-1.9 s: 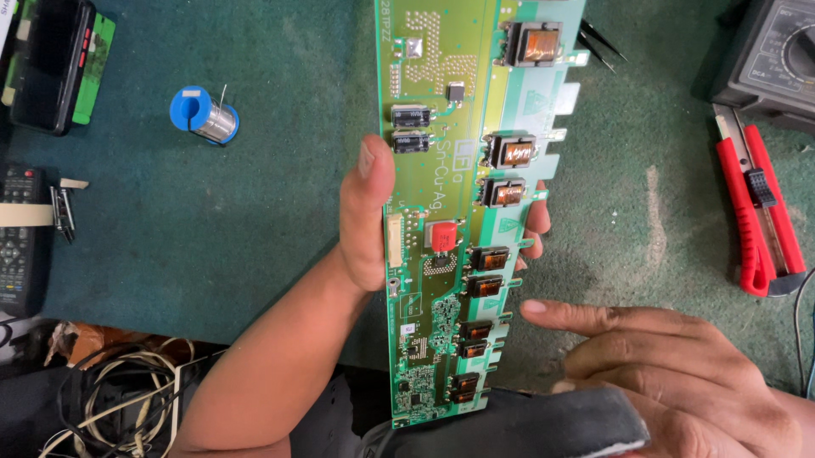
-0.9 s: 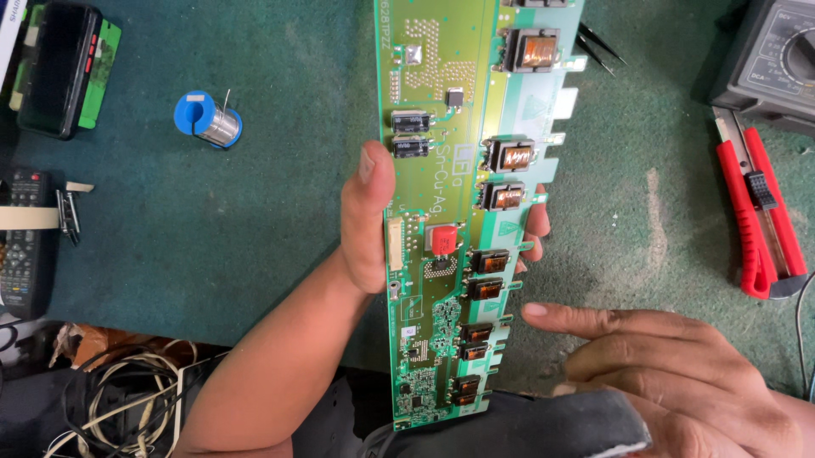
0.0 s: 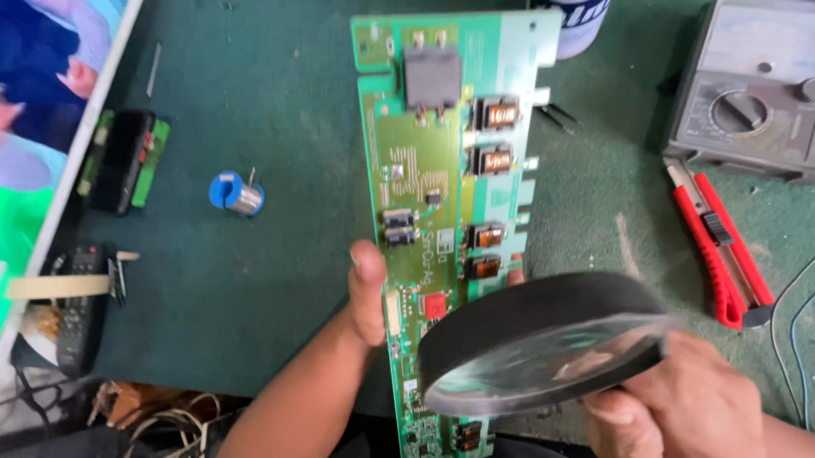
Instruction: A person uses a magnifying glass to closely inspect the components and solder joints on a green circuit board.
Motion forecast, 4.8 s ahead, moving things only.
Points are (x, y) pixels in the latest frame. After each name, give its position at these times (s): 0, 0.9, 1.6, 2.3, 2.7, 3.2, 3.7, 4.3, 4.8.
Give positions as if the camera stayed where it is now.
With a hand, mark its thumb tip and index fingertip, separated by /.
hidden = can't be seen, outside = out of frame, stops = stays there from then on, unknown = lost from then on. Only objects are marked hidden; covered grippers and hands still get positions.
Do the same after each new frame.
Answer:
black magnifying glass: (545, 346) (511, 354) (474, 414) (490, 437) (487, 436) (486, 432) (543, 406) (541, 381) (542, 380)
left hand: (359, 258)/(498, 241) (363, 260)/(507, 204) (370, 242)/(502, 240) (366, 239)/(499, 241) (364, 239)/(499, 241) (364, 239)/(498, 237) (368, 240)/(501, 238) (371, 257)/(505, 249) (372, 261)/(485, 241)
right hand: (616, 404)/(581, 375) (601, 402)/(588, 385) (558, 454)/(573, 414) outside/(574, 413) (550, 422)/(571, 432) (549, 420)/(562, 423) (584, 454)/(539, 351) (582, 413)/(531, 347) (607, 406)/(542, 370)

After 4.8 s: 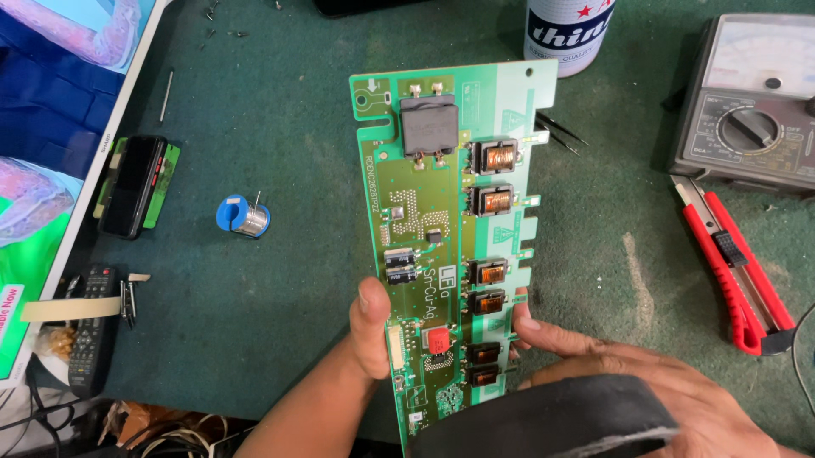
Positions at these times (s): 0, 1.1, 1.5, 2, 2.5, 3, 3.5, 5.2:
green circuit board: (450, 288) (447, 292) (449, 298) (457, 314) (456, 323) (463, 327) (457, 322) (443, 275)
black magnifying glass: (545, 422) (538, 432) (542, 435) (533, 435) (505, 428) (512, 426) (515, 414) (507, 376)
left hand: (370, 295)/(487, 270) (369, 301)/(469, 268) (370, 308)/(511, 292) (383, 334)/(510, 302) (383, 347)/(502, 307) (377, 359)/(529, 299) (374, 347)/(511, 293) (386, 285)/(409, 284)
right hand: (612, 457)/(546, 410) (614, 452)/(547, 425) outside/(563, 433) outside/(565, 429) outside/(532, 399) (585, 457)/(539, 393) outside/(546, 387) (610, 456)/(585, 411)

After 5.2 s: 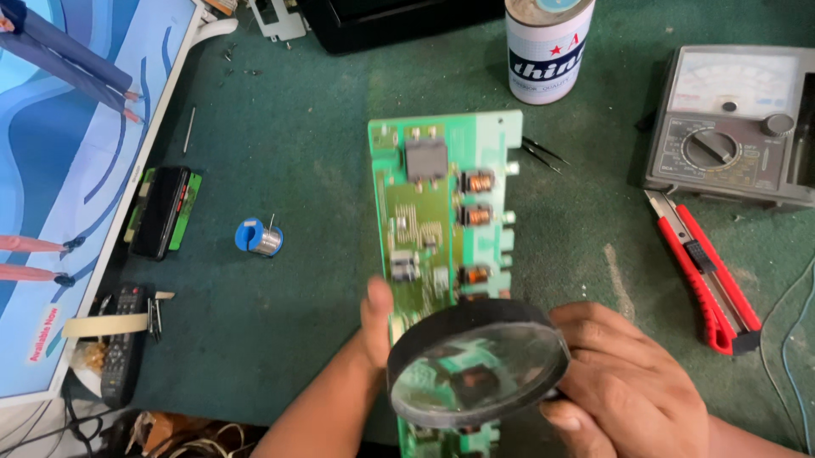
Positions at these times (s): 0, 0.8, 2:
green circuit board: (441, 285) (437, 270) (429, 297)
black magnifying glass: (478, 364) (461, 308) (473, 385)
left hand: (387, 296)/(409, 294) (370, 265)/(471, 283) (343, 298)/(492, 298)
right hand: (556, 423)/(545, 392) (549, 376)/(512, 324) (534, 421)/(496, 339)

